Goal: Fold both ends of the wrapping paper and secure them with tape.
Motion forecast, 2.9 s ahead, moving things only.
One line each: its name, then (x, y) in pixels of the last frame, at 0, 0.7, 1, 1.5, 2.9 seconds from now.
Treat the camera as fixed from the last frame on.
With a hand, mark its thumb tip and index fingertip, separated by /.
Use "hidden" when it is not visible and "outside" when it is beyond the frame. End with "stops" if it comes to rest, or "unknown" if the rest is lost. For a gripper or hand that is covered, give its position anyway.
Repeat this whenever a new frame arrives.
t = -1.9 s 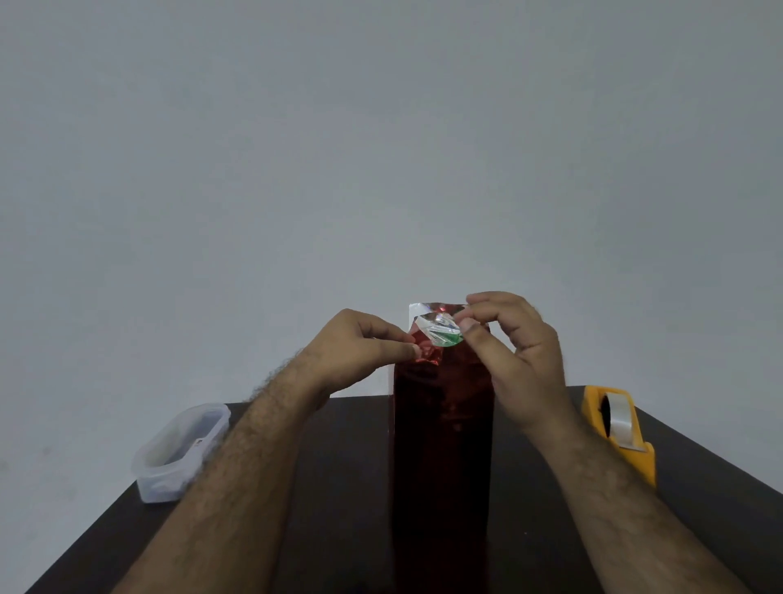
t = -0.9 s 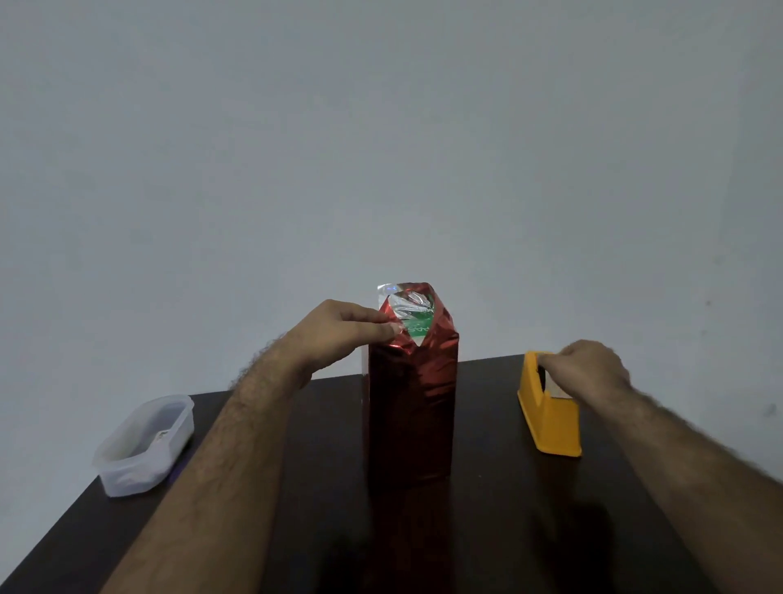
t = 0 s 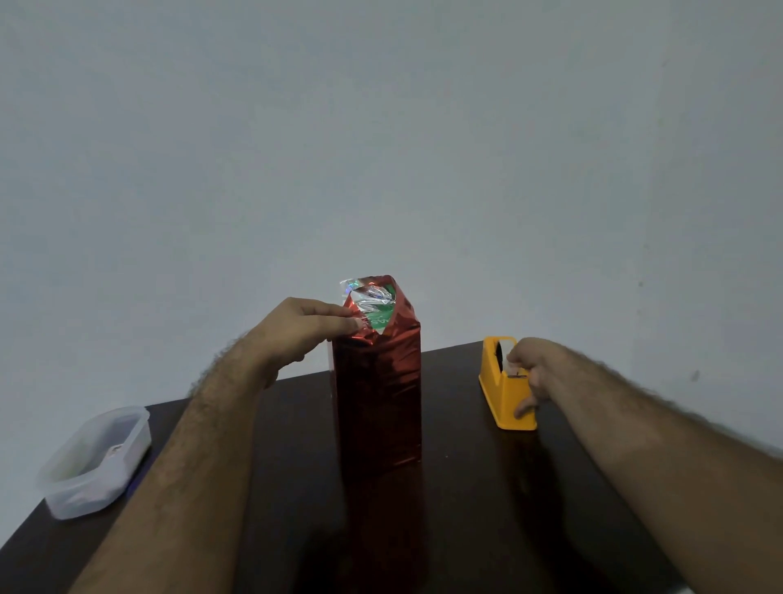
piece of clear tape: hidden hidden hidden (515, 371) (430, 277)
right hand: (508, 369)/(529, 365) (508, 364)/(531, 369) (502, 356)/(523, 363) (509, 358)/(534, 363) (427, 275)/(437, 280)

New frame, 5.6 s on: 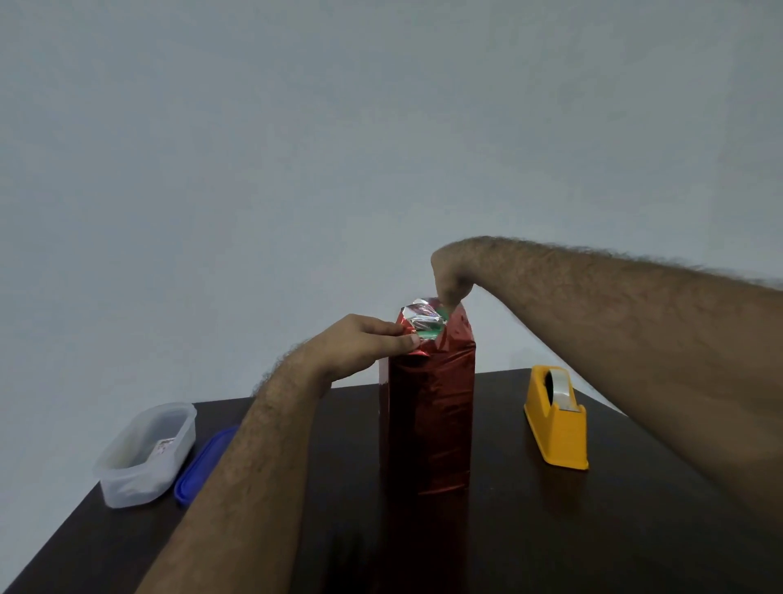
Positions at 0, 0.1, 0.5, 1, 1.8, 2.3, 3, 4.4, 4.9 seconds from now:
piece of clear tape: hidden hidden hidden hidden hidden (581, 403) (570, 421) (399, 276) (407, 295)
left hand: (418, 337)/(411, 331) (419, 338)/(410, 331) (417, 336)/(412, 331) (425, 296)/(424, 283) (562, 394)/(558, 404) (571, 400)/(572, 394) (561, 427)/(556, 419) (390, 285)/(396, 293) (404, 298)/(400, 302)

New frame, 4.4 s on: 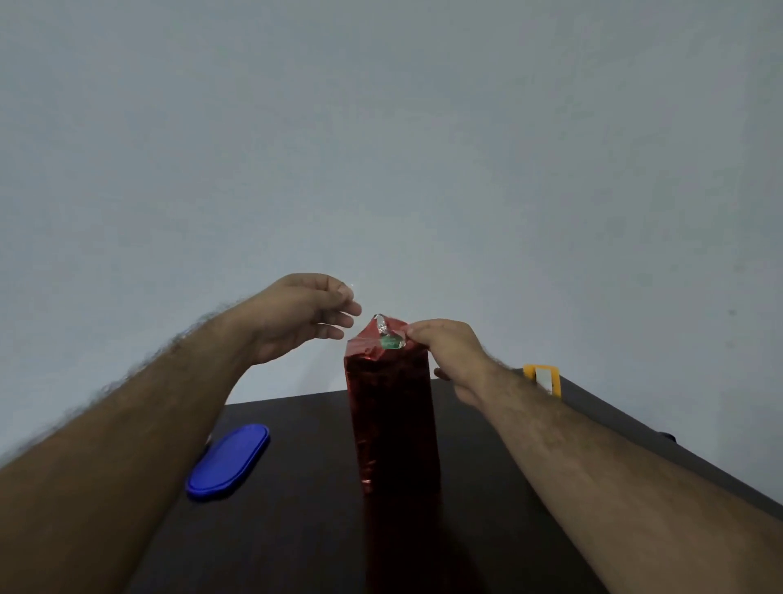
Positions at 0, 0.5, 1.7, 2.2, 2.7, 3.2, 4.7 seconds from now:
piece of clear tape: (350, 290) (356, 308) (343, 312) (360, 308) (362, 311) (376, 332) (378, 348)
left hand: (343, 299)/(347, 306) (353, 311)/(350, 314) (364, 342)/(336, 312) (359, 330)/(355, 305) (361, 331)/(360, 307) (367, 313)/(369, 321) (366, 352)/(349, 338)
right hand: (411, 333)/(403, 332) (431, 314)/(409, 326) (393, 331)/(383, 340) (399, 341)/(389, 336) (389, 346)/(387, 338) (388, 350)/(385, 338) (384, 348)/(388, 330)

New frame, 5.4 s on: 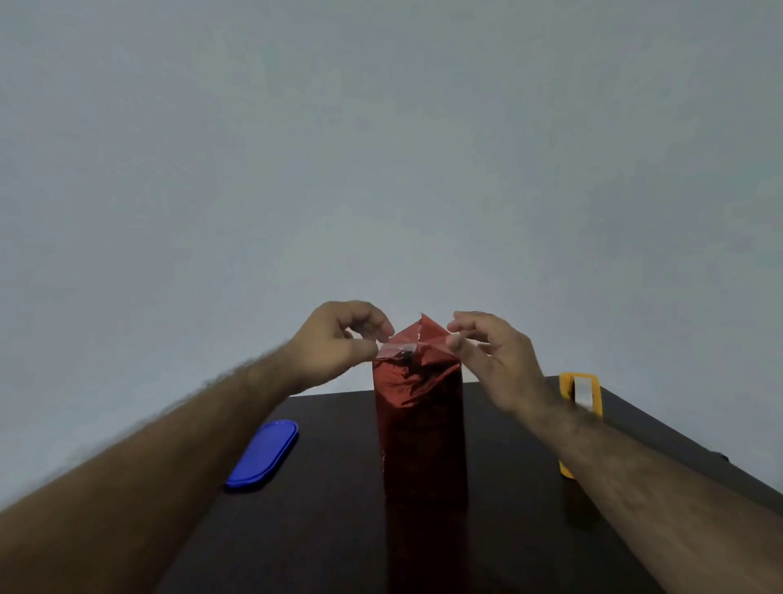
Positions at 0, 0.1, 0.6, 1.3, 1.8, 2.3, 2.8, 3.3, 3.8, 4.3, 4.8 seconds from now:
left hand: (373, 351)/(390, 339) (391, 382)/(393, 354) (386, 344)/(389, 347) (431, 346)/(386, 336) (383, 325)/(384, 311) (402, 331)/(406, 326) (415, 330)/(415, 312) (417, 335)/(416, 326) (414, 335)/(407, 327) (408, 344)/(424, 336) (396, 359)/(423, 356)
right hand: (449, 333)/(446, 328) (428, 387)/(440, 343) (420, 340)/(424, 343) (442, 350)/(445, 346) (441, 348)/(425, 328) (425, 328)/(430, 316) (431, 330)/(431, 319) (426, 311)/(425, 322) (410, 381)/(425, 332) (436, 388)/(429, 324) (443, 390)/(422, 333)

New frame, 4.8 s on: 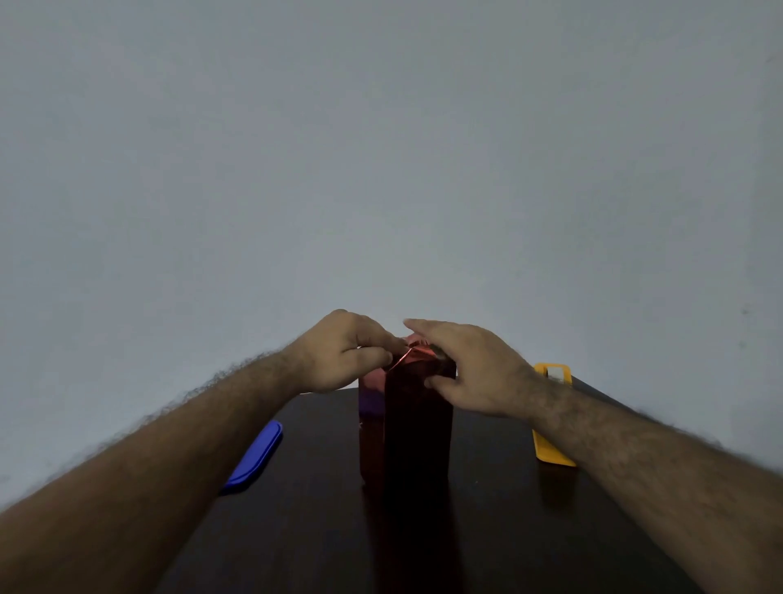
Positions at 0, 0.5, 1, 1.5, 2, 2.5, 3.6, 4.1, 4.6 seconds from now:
left hand: (382, 354)/(408, 350) (379, 342)/(403, 342) (389, 328)/(391, 335) (412, 344)/(408, 347) (410, 326)/(414, 336) (408, 344)/(406, 339) (414, 338)/(412, 339) stops
right hand: (427, 381)/(406, 328) (421, 381)/(407, 317) (414, 371)/(407, 346) (432, 340)/(416, 348) (423, 356)/(414, 342) (505, 348)/(501, 346) (547, 394)/(577, 394) (558, 400)/(582, 400) (557, 389)/(579, 397)

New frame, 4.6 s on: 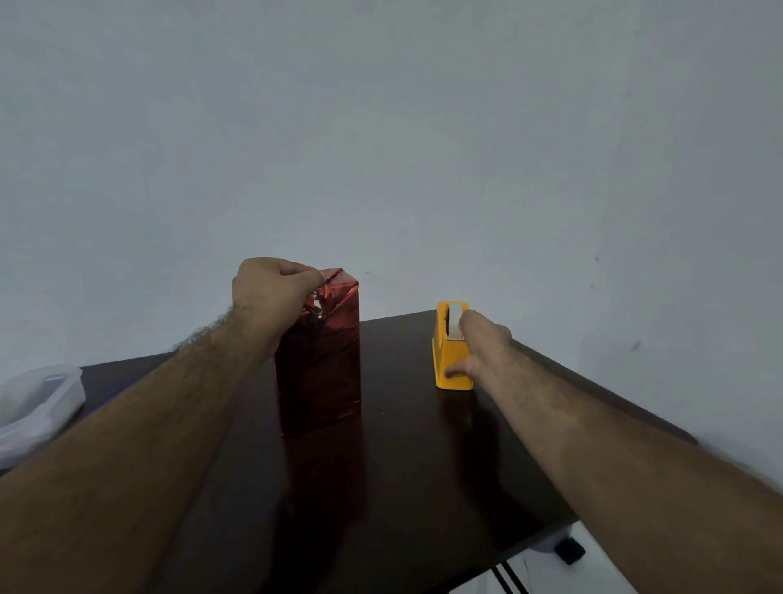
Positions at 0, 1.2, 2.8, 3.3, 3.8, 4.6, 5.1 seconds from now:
piece of clear tape: (456, 329) (430, 338) hidden (334, 276) (332, 274) hidden hidden
left hand: (320, 275)/(320, 275) (321, 279)/(321, 279) (321, 273)/(326, 280) (317, 277)/(326, 277) (314, 277)/(323, 279) (307, 276)/(309, 264) (260, 287)/(291, 277)
right hand: (456, 323)/(474, 329) (427, 332)/(442, 337) unknown

